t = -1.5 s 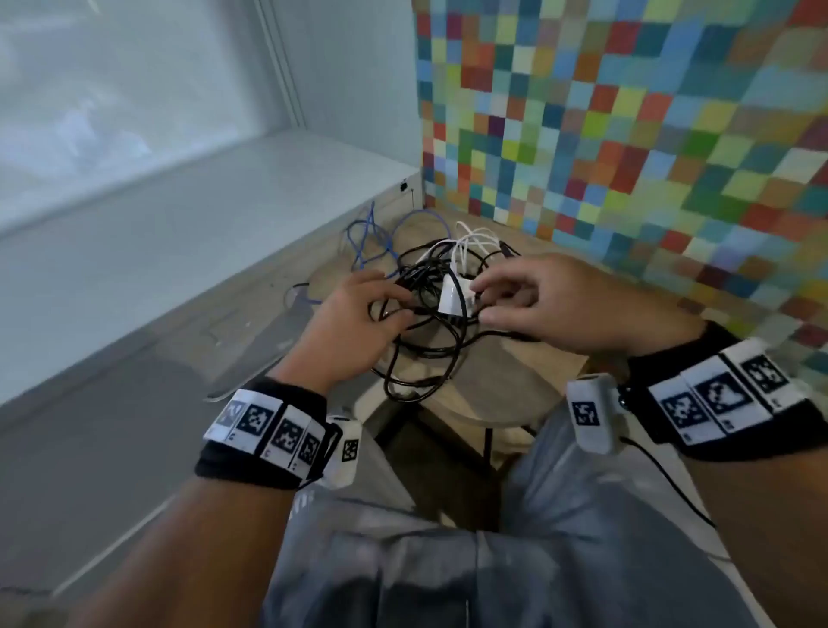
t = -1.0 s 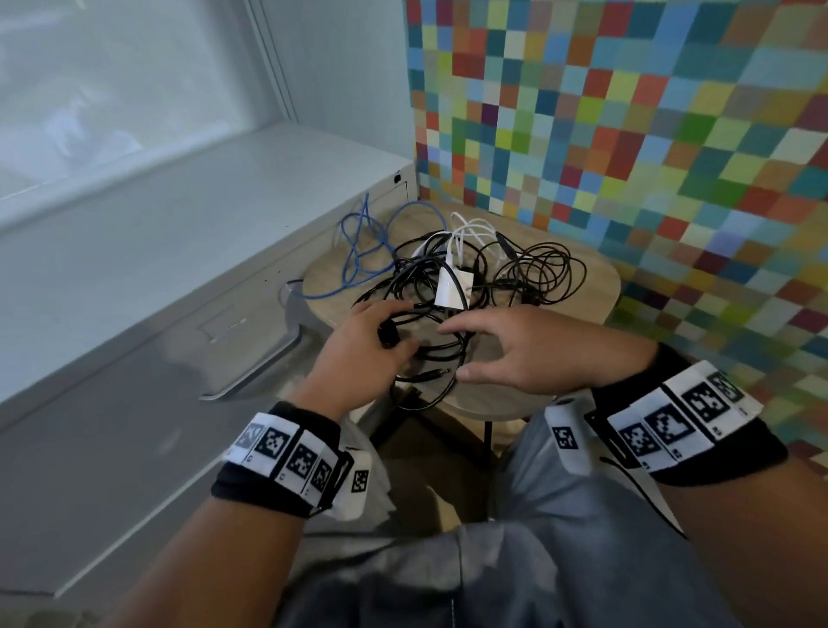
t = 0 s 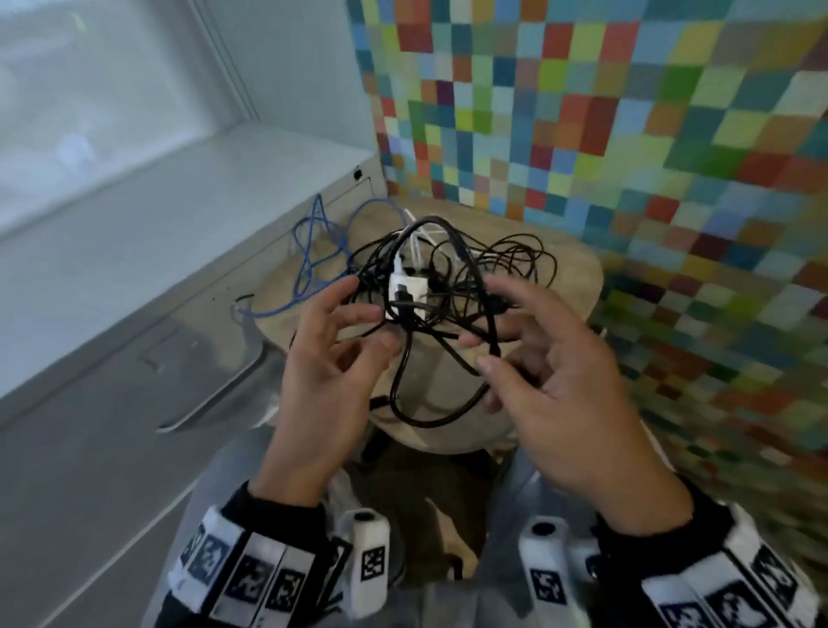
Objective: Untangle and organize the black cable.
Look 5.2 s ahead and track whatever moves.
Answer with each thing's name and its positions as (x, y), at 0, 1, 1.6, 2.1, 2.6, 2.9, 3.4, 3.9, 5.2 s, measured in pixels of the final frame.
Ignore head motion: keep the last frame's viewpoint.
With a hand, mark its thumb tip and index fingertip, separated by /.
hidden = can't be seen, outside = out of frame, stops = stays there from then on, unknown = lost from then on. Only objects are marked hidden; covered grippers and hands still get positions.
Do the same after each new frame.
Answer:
thick black HDMI cable: (437, 324) (328, 280) (338, 268) (293, 260) (320, 259) (377, 270) (334, 274) (370, 285) (373, 275)
left hand: (389, 333)/(360, 281) (306, 282)/(302, 273) (315, 285)/(336, 280) (231, 275)/(260, 274) (253, 275)/(284, 259) (315, 289)/(344, 265) (275, 282)/(293, 278) (299, 287)/(316, 261) (247, 285)/(237, 305)
right hand: (474, 358)/(478, 283) (408, 294)/(416, 272) (344, 362)/(324, 298) (480, 284)/(456, 273) (433, 309)/(437, 274) (425, 299)/(453, 233) (492, 281)/(507, 244) (460, 285)/(476, 243) (524, 263)/(507, 282)

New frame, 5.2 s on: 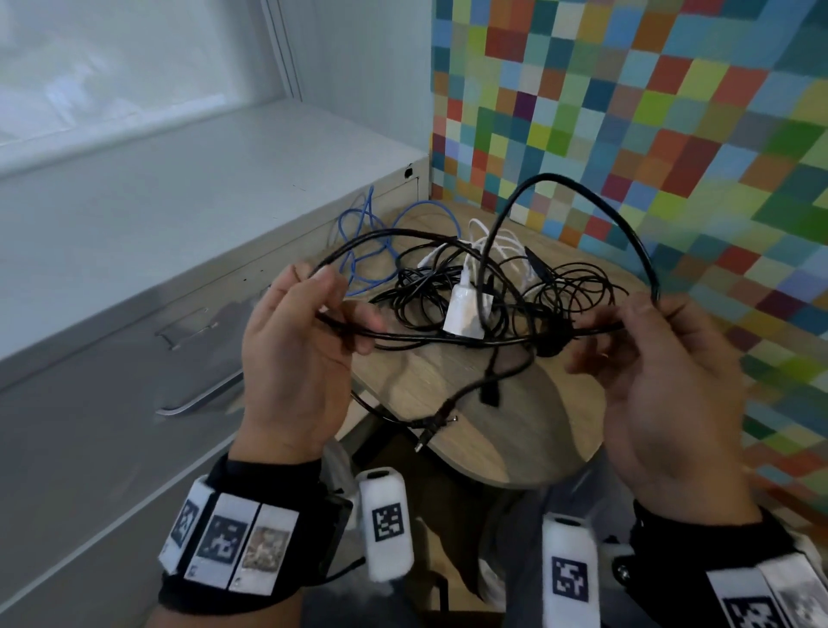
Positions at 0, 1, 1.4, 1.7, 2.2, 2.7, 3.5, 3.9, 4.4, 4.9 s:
thick black HDMI cable: (492, 291) (441, 382) (409, 382) (440, 317) (443, 264) (400, 294) (467, 310) (412, 247) (429, 266) (413, 264)
left hand: (334, 278)/(321, 300) (322, 260)/(364, 256) (439, 270)/(471, 275) (451, 328)/(453, 290) (320, 248)/(340, 283) (295, 248)/(317, 273) (387, 291)/(395, 337) (271, 237)/(296, 253) (427, 283)/(445, 317) (455, 308)/(445, 335)
right hand: (635, 300)/(624, 319) (594, 319)/(603, 265) (419, 389)/(404, 322) (509, 308)/(502, 272) (548, 313)/(544, 283) (462, 382)/(451, 368) (567, 301)/(570, 262) (609, 284)/(603, 244) (492, 345)/(473, 323) (469, 362)/(438, 356)

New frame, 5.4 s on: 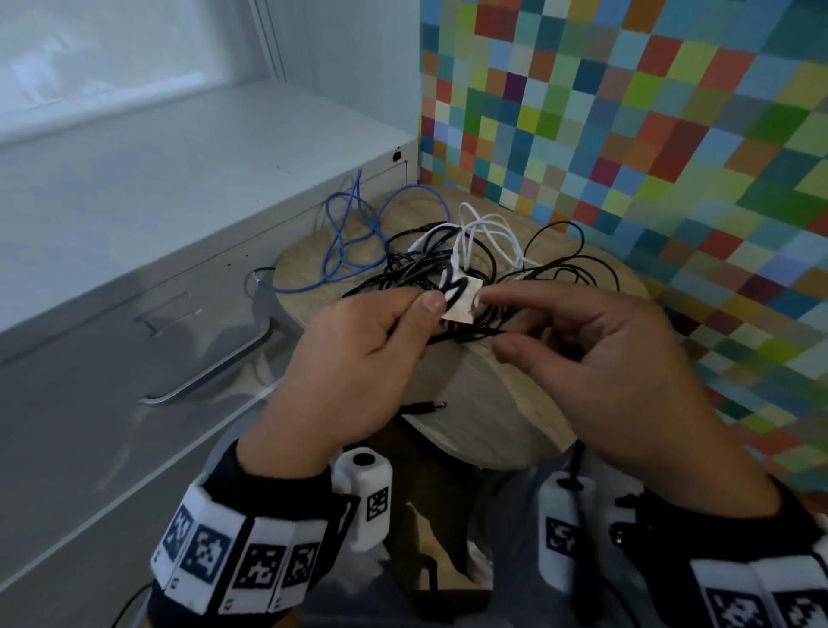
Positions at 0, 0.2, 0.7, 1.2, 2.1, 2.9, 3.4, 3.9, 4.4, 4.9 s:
thick black HDMI cable: (446, 317) (423, 311) (435, 303) (445, 290) (407, 298) (415, 264) (440, 284) (422, 288) (418, 256) (422, 250)
left hand: (438, 296)/(413, 354) (380, 272)/(354, 342) (372, 266)/(377, 310) (377, 262)/(387, 308) (330, 243)/(372, 299) (329, 233)/(363, 263) (367, 245)/(387, 299) (343, 242)/(367, 282) (329, 230)/(365, 265) (376, 277)/(386, 260)
right hand: (490, 343)/(481, 293) (529, 341)/(518, 305) (541, 285)/(531, 251) (459, 313)/(467, 275) (513, 303)/(507, 296) (499, 298)/(482, 257) (471, 316)/(460, 300) (443, 333)/(431, 312) (416, 352)/(429, 296) (444, 333)/(447, 280)

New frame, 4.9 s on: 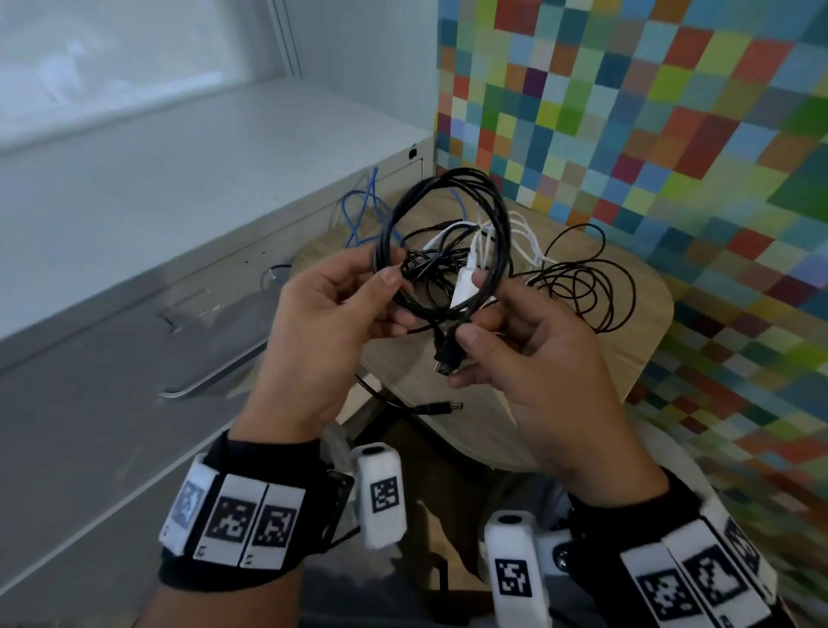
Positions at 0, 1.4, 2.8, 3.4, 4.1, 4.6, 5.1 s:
thick black HDMI cable: (442, 249) (244, 227) (344, 246) (350, 249) stops
thin black cable with inline switch: (582, 282) (582, 282) (582, 282) (582, 282) (625, 331) (674, 353) (665, 364)
blue cable: (365, 211) (339, 252) (406, 215) stops
left hand: (395, 275)/(405, 258) (209, 240)/(219, 229) (322, 223)/(324, 206) (384, 248)/(388, 239) (557, 365)/(568, 326) (433, 308)/(490, 267) (576, 423)/(577, 318)
right hand: (463, 333)/(467, 279) (351, 254)/(334, 234) (415, 268)/(434, 275) (519, 278)/(511, 247) (598, 393)/(585, 334) (706, 366)/(679, 306) (632, 405)/(637, 414)

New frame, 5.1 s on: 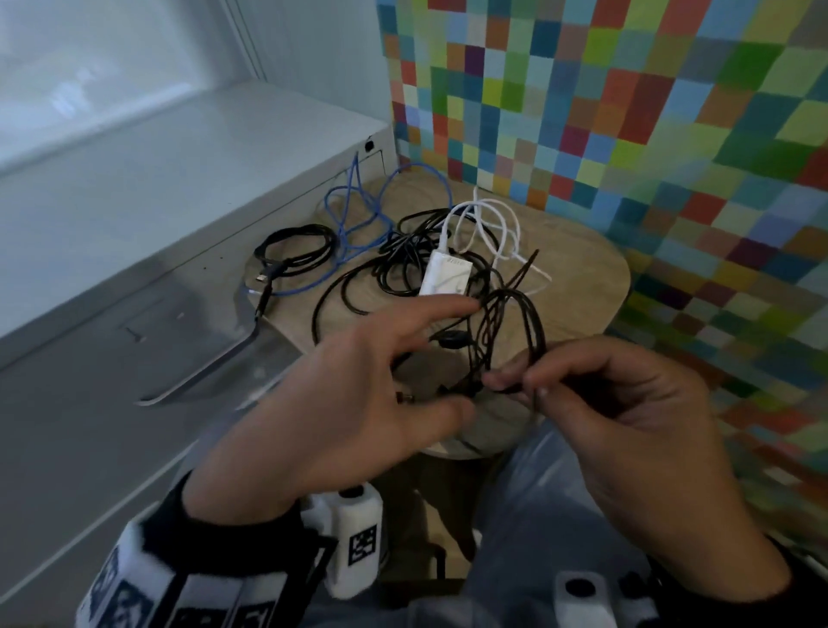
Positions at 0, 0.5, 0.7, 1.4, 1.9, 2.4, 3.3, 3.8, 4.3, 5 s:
thin black cable with inline switch: (492, 339) (496, 331) (478, 327) (455, 383) (455, 406) (440, 386) (447, 367) (448, 356) (464, 340) (437, 329)
left hand: (477, 407)/(482, 299) (317, 255)/(359, 289) (286, 244)/(342, 283) (370, 283)/(386, 312) (438, 305)/(459, 325) (313, 338)/(350, 336) (362, 296)/(394, 275) (337, 270)/(366, 257) (376, 273)/(407, 270) (307, 237)/(358, 303)
right hand: (535, 385)/(531, 394) (650, 310)/(647, 305) (644, 312)/(638, 292) (625, 321)/(621, 267) (482, 515)/(439, 416) (516, 417)/(480, 376) (573, 353)/(560, 331) (539, 372)/(533, 327) (531, 385)/(531, 369) (525, 397)/(511, 328)

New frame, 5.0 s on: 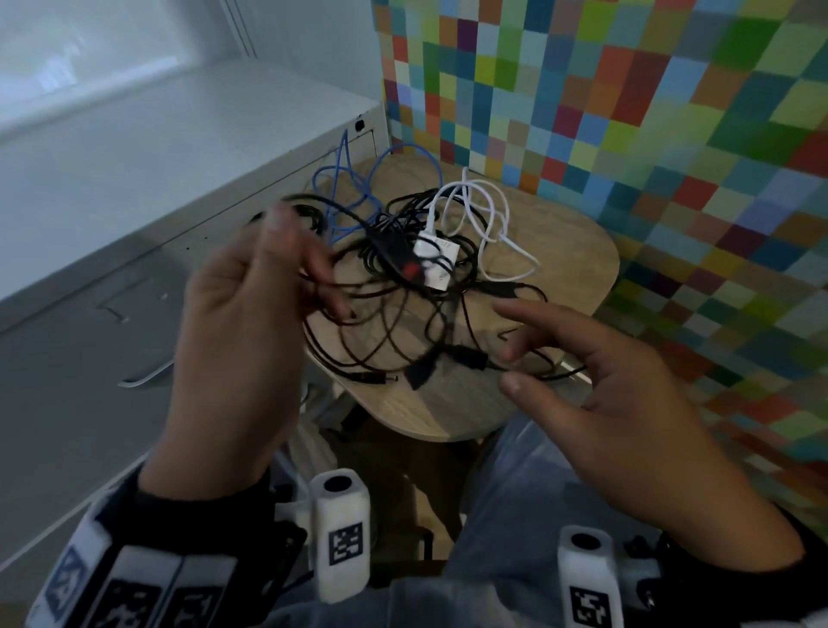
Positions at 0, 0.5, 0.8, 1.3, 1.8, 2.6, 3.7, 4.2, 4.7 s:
thin black cable with inline switch: (420, 311) (446, 328) (473, 333) (464, 319) (432, 348) (412, 329) (412, 348) (397, 335) (384, 339)
left hand: (280, 209)/(332, 278) (331, 239)/(406, 266) (396, 251)/(458, 278) (345, 256)/(363, 309) (304, 311)/(282, 343) (261, 255)/(290, 274) (354, 338)/(354, 296) (343, 303)/(337, 318) (265, 249)/(308, 283)
right hand: (504, 379)/(492, 309) (530, 357)/(516, 314) (523, 356)/(502, 337) (625, 289)/(607, 296) (508, 330)/(510, 252) (658, 207)/(631, 191) (467, 258)/(426, 269) (460, 278)/(460, 268) (407, 350)/(418, 289)

